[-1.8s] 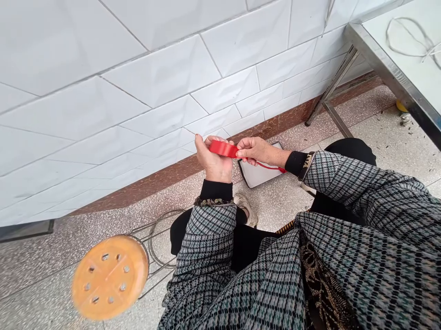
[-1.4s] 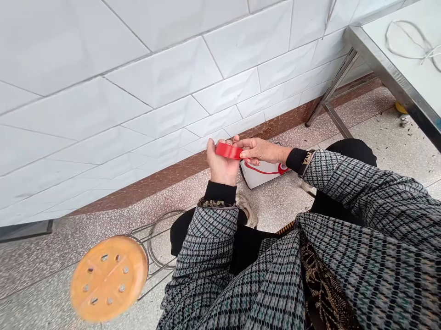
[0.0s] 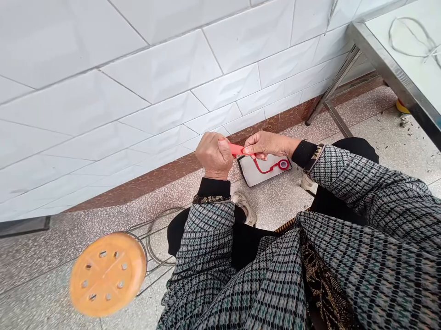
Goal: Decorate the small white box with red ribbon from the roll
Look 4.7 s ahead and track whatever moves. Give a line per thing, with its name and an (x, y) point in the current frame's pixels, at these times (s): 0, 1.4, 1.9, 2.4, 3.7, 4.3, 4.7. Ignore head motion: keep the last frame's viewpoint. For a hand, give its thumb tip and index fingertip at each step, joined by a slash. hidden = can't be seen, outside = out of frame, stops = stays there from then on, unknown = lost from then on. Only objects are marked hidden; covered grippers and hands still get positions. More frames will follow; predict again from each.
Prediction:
red ribbon roll with white core: (229, 148) (216, 147) (219, 147) (223, 148) (229, 145) (217, 144) (217, 146)
left hand: (219, 137)/(228, 148) (178, 132)/(215, 143) (187, 132)/(213, 146) (201, 126)/(220, 146) (209, 136)/(232, 147) (191, 127)/(218, 143) (183, 127)/(215, 142)
right hand: (239, 152)/(247, 155) (236, 155)/(241, 157) (234, 155)/(240, 156) (234, 153)/(236, 146) (235, 152)/(243, 155) stops

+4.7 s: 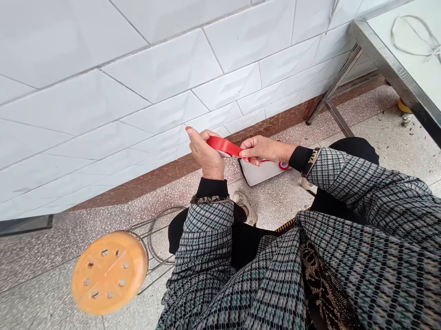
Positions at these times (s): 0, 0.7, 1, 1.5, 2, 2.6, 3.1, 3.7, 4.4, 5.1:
red ribbon roll with white core: (218, 145) (220, 147) (221, 148) (229, 151) (231, 146) (233, 143) (232, 142) (213, 137) (213, 137) (221, 136)
left hand: (183, 126)/(215, 141) (195, 127)/(218, 145) (194, 129)/(217, 146) (216, 134)/(226, 148) unknown
right hand: (236, 154)/(244, 155) (235, 154)/(244, 155) (235, 155)/(243, 155) (240, 157)/(231, 148) (239, 153)/(242, 153) (245, 148)/(244, 151) (241, 149)/(243, 151) (237, 147)/(245, 148) (236, 147)/(244, 150) (232, 146)/(243, 147)

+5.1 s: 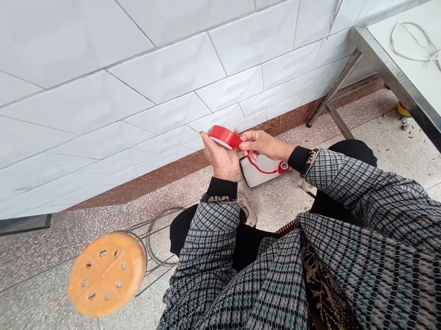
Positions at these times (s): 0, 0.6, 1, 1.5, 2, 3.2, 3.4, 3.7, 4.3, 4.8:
red ribbon roll with white core: (223, 138) (230, 140) (232, 143) (236, 139) (235, 145) (221, 148) (222, 147) (223, 146) (219, 143) (225, 141)
left hand: (193, 129)/(218, 132) (211, 128)/(233, 135) (217, 133)/(233, 137) (211, 137)/(233, 127) (239, 153)/(237, 131) (226, 148)/(222, 142) (227, 146)/(222, 141) (226, 145)/(222, 140) (221, 144)/(217, 136) (209, 140)/(221, 132)
right hand: (233, 147)/(244, 148) (234, 150)/(237, 148) (239, 151)/(243, 153) (245, 146)/(248, 151) (248, 150)/(248, 155) (245, 147)/(252, 151) (244, 148)/(252, 152) (241, 149)/(251, 152) (240, 151)/(248, 153) (235, 150)/(246, 153)

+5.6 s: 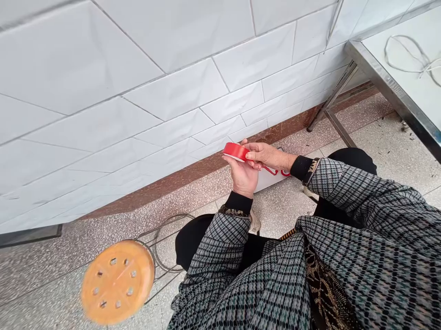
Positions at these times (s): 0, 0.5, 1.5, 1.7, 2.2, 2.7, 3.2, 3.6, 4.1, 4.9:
red ribbon roll with white core: (236, 152) (239, 151) (238, 152) (236, 153) (251, 157) (255, 158) (255, 150) (257, 152) (269, 156) (275, 164)
left hand: (215, 157)/(244, 139) (224, 152)/(245, 144) (238, 154)/(233, 141) (237, 156)/(233, 142) (253, 155)/(249, 145) (258, 157)/(251, 144) (260, 155)/(252, 144) (261, 156)/(253, 145) (262, 157)/(267, 142) (262, 154)/(268, 150)
right hand: (242, 156)/(245, 158) (249, 154)/(252, 160) (249, 138)/(251, 146) (256, 133)/(259, 139) (246, 148)/(250, 160) (248, 150)/(253, 159) (252, 144)/(255, 151) (249, 144)/(255, 152) (265, 153)/(265, 155) (273, 161)/(271, 163)

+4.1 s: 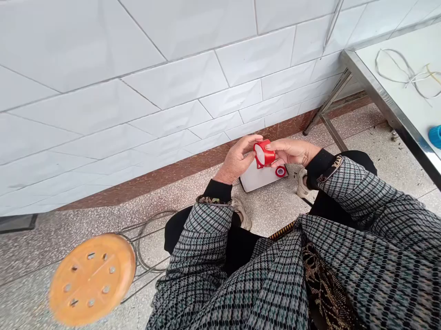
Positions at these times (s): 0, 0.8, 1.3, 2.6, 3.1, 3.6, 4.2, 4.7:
red ribbon roll with white core: (264, 153) (269, 161) (264, 161) hidden hidden (251, 155) (255, 144) (262, 135)
left hand: (257, 153)/(263, 139) (257, 150)/(263, 148) (254, 147)/(260, 147) (245, 154)/(243, 160) (248, 152)/(245, 156) (254, 153)/(247, 148) (256, 148)/(245, 126) (244, 141)/(248, 132)
right hand: (260, 149)/(260, 152) (267, 157)/(265, 160) (258, 156)/(259, 155) (268, 164)/(268, 166) (274, 169)/(274, 168) (272, 159)/(271, 157) (256, 144)/(255, 138) (261, 135)/(265, 138)

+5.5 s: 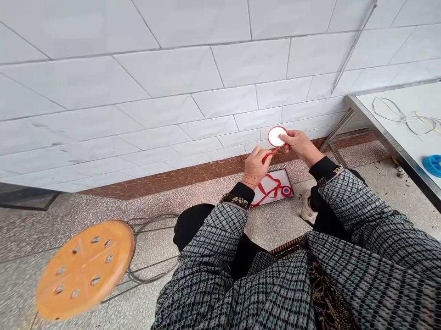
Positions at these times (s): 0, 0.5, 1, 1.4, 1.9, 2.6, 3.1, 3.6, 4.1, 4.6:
red ribbon roll with white core: (277, 138) (277, 151) (281, 168) (276, 159) (273, 151) (279, 149) (277, 147) (275, 147) (271, 147) (270, 151)
left hand: (270, 155)/(273, 155) (268, 159)/(270, 148) (279, 181)/(285, 160) (278, 169)/(275, 152) (271, 150)/(275, 160) (274, 156)/(273, 166) (274, 155)/(275, 165) (273, 155)/(271, 161) (270, 153)/(269, 154) (270, 155)/(267, 159)
right hand: (278, 136)/(279, 140) (276, 149)/(281, 153) (279, 168)/(285, 167) (271, 139)/(281, 157) (272, 158)/(267, 147) (279, 146)/(278, 146) (281, 143)/(276, 144) (280, 144)/(274, 144) (270, 144)/(270, 147) (268, 147)/(269, 151)

